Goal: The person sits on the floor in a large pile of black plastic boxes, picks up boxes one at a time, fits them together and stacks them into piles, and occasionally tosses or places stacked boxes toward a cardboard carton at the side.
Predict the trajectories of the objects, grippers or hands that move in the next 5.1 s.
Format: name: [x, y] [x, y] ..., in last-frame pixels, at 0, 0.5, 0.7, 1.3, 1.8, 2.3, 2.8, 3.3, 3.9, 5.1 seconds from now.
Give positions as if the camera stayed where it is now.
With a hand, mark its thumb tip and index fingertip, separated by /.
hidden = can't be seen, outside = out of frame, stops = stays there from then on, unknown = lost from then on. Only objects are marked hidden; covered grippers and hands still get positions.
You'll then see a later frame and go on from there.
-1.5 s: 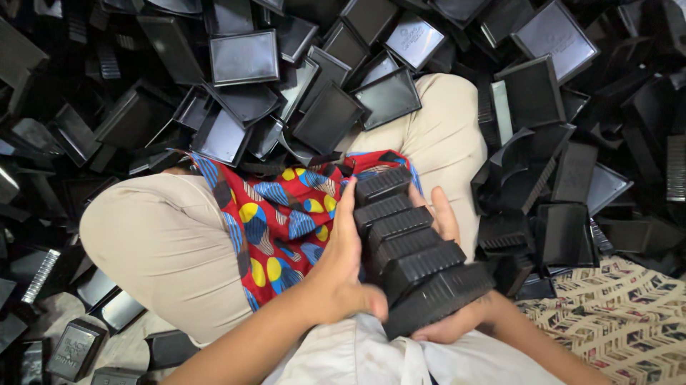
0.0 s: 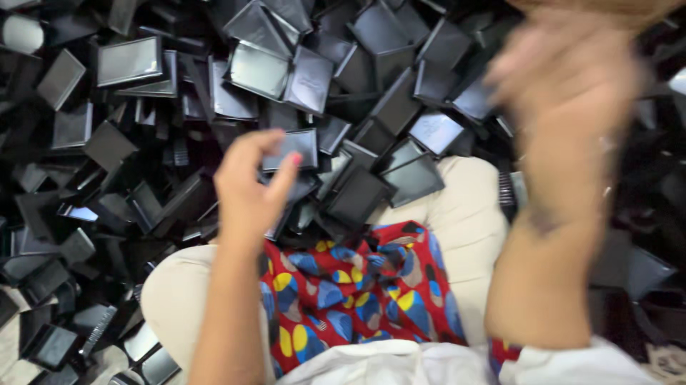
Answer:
black plastic box lid: [357, 198] [374, 183] [435, 109] [422, 130] [350, 224] [359, 252] hidden hidden hidden hidden
black ribbed plastic box: [264, 213] [264, 213] [273, 208] [310, 232] [320, 214] [350, 253] [284, 269] [404, 362] [350, 302] [350, 302]
black plastic box half: [413, 180] [413, 180] [413, 180] [413, 180] [413, 180] [413, 180] [397, 178] [407, 323] [395, 282] [404, 284]
left hand: [296, 160]/[280, 140] [345, 193]/[323, 159] [302, 219]/[271, 186] [295, 251]/[295, 234] [332, 231]/[315, 193] [375, 258]/[342, 216] [287, 267]/[280, 216] [413, 351]/[415, 270] [398, 350]/[401, 270] [424, 309]/[404, 256]
right hand: [434, 104]/[443, 79] [399, 159]/[405, 127] [440, 134]/[445, 108] [475, 130]/[430, 94] [360, 244]/[355, 190] [377, 295]/[362, 225] [388, 201]/[375, 185] [419, 343]/[392, 294] [502, 256]/[554, 210] [499, 265]/[527, 226]

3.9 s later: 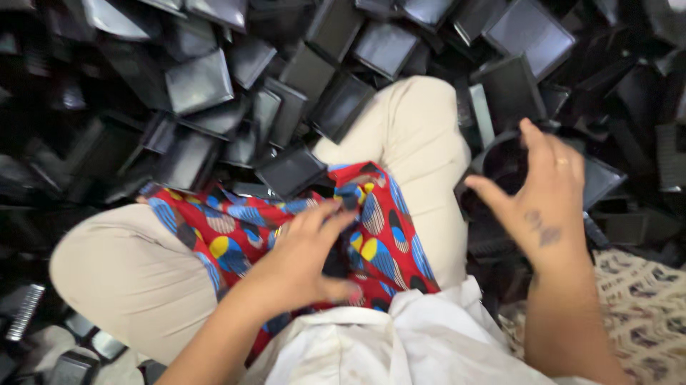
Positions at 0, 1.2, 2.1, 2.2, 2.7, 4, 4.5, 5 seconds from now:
black plastic box half: [345, 219] [359, 224] [385, 236] [368, 228] [373, 244] hidden hidden hidden
black ribbed plastic box half: hidden [467, 190] [414, 227] [408, 231] [400, 245] [312, 260] hidden hidden
black embossed plastic box: hidden hidden hidden hidden hidden hidden [501, 233] [478, 278]
left hand: [357, 290]/[355, 210] [385, 248]/[362, 197] [397, 282]/[379, 207] [388, 272]/[368, 200] [388, 286]/[370, 212] [329, 288]/[316, 222] [425, 258]/[420, 222] [417, 295]/[425, 213]
right hand: [458, 182]/[511, 125] [457, 194]/[484, 150] [417, 248]/[422, 191] [413, 260]/[417, 202] [402, 286]/[412, 213] [460, 218]/[483, 204] [501, 252]/[498, 211] [487, 291]/[481, 240]

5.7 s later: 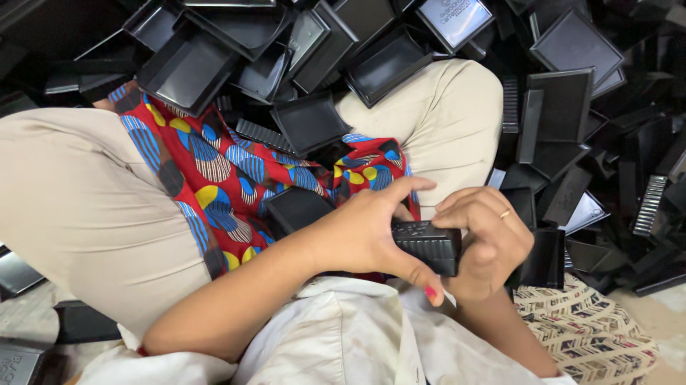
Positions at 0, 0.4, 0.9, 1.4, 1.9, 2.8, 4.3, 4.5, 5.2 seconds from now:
black embossed plastic box: [427, 246] [371, 274] [347, 264] [347, 264] [347, 264] [347, 264] [194, 113] [207, 119] [278, 131]
black plastic box half: hidden hidden [409, 218] [384, 169] [393, 167] [396, 179] hidden hidden hidden
black plastic box lid: hidden hidden hidden hidden [465, 163] [410, 190] [357, 205] [345, 208] [350, 228]
left hand: [426, 296]/[426, 189] [380, 325]/[395, 244] [410, 244]/[418, 172] [378, 175]/[383, 144] [386, 176]/[391, 144] [393, 211]/[399, 150] [186, 118]/[194, 42] [211, 131]/[214, 46] [300, 162]/[272, 101]
right hand: [483, 253]/[444, 221] [491, 167]/[491, 184] [416, 270]/[424, 251] [511, 141]/[535, 128] [437, 192]/[467, 191] [410, 237]/[423, 186] [347, 232]/[364, 132] [355, 216]/[349, 156] [372, 229]/[335, 183]

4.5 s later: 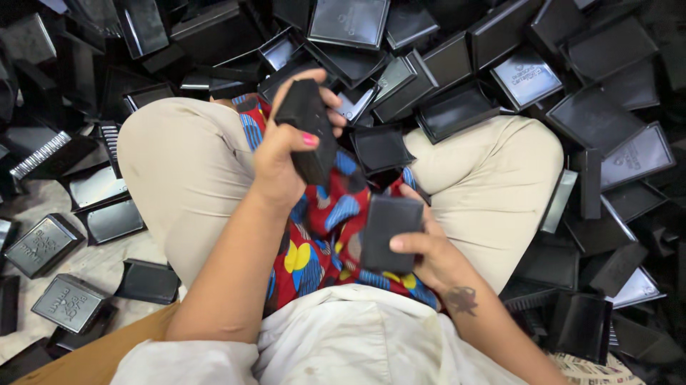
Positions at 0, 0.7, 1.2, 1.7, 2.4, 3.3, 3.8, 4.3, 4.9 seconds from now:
black embossed plastic box: [308, 130] [352, 152] [402, 212] [383, 235] [360, 263] stops
black plastic box lid: [391, 233] [400, 249] [375, 257] [351, 245] hidden hidden hidden hidden hidden
black plastic box half: hidden hidden hidden hidden hidden [403, 173] [422, 189] [439, 187] [421, 163]
left hand: [306, 141]/[323, 76] [363, 182]/[351, 127] [388, 218]/[420, 172] [369, 248]/[327, 183] [389, 245]/[388, 204] [384, 131]/[425, 148] [421, 170]/[436, 167] [438, 189]/[442, 161] [421, 156]/[420, 138]
right hand: [402, 242]/[403, 188] [422, 253]/[391, 206] [407, 239]/[405, 201] [368, 274]/[367, 233] [510, 209]/[560, 187] [553, 172]/[617, 147] [631, 175]/outside [503, 173]/[516, 157] [684, 186]/outside

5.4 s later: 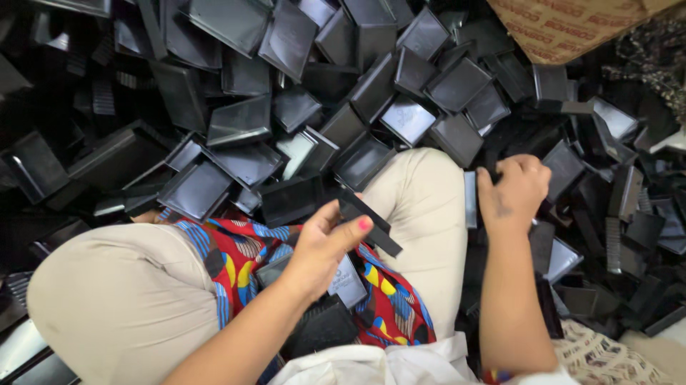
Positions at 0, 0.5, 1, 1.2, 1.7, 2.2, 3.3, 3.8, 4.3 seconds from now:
black plastic box half: [368, 222] [389, 241] [377, 226] [378, 229] [366, 225] [362, 223] hidden hidden hidden
black ribbed plastic box half: hidden [411, 231] [397, 233] [398, 233] [379, 218] [375, 216] [391, 285] hidden hidden
left hand: [364, 225]/[360, 200] [392, 267]/[393, 211] [381, 243]/[383, 196] [379, 244]/[382, 198] [386, 245]/[362, 194] [386, 252]/[354, 190] [325, 227]/[305, 171] [328, 260]/[316, 237] [349, 227]/[319, 172]
right hand: [479, 168]/[500, 165] [410, 233]/[412, 185] [409, 262]/[405, 212] [410, 265]/[406, 217] [375, 256]/[392, 208] [378, 253]/[391, 212] [370, 314]/[368, 247] [381, 204]/[390, 184] [357, 206]/[366, 198]

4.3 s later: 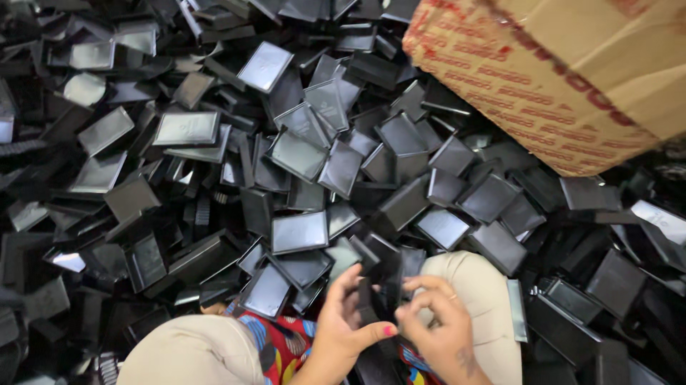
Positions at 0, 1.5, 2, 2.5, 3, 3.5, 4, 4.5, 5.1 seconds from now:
black plastic box: [377, 299] [363, 310] [397, 368] outside stops
black ribbed plastic box half: hidden hidden hidden hidden [389, 321] [398, 316] [393, 311] [376, 322] [419, 360]
left hand: [392, 331]/[364, 273] [381, 303]/[365, 263] [398, 381]/[399, 319] [368, 364]/[375, 323] [394, 310]/[385, 273] [410, 318]/[389, 275] [413, 326]/[401, 286] [385, 333]/[404, 293] [433, 368]/[429, 338]
right hand: [399, 307]/[408, 300] [373, 309]/[376, 289] outside/[389, 358] [541, 253]/[585, 250] [465, 292]/[480, 257] [480, 263]/[505, 236] [403, 353]/[408, 302] outside/[386, 295] [461, 218]/[500, 207]

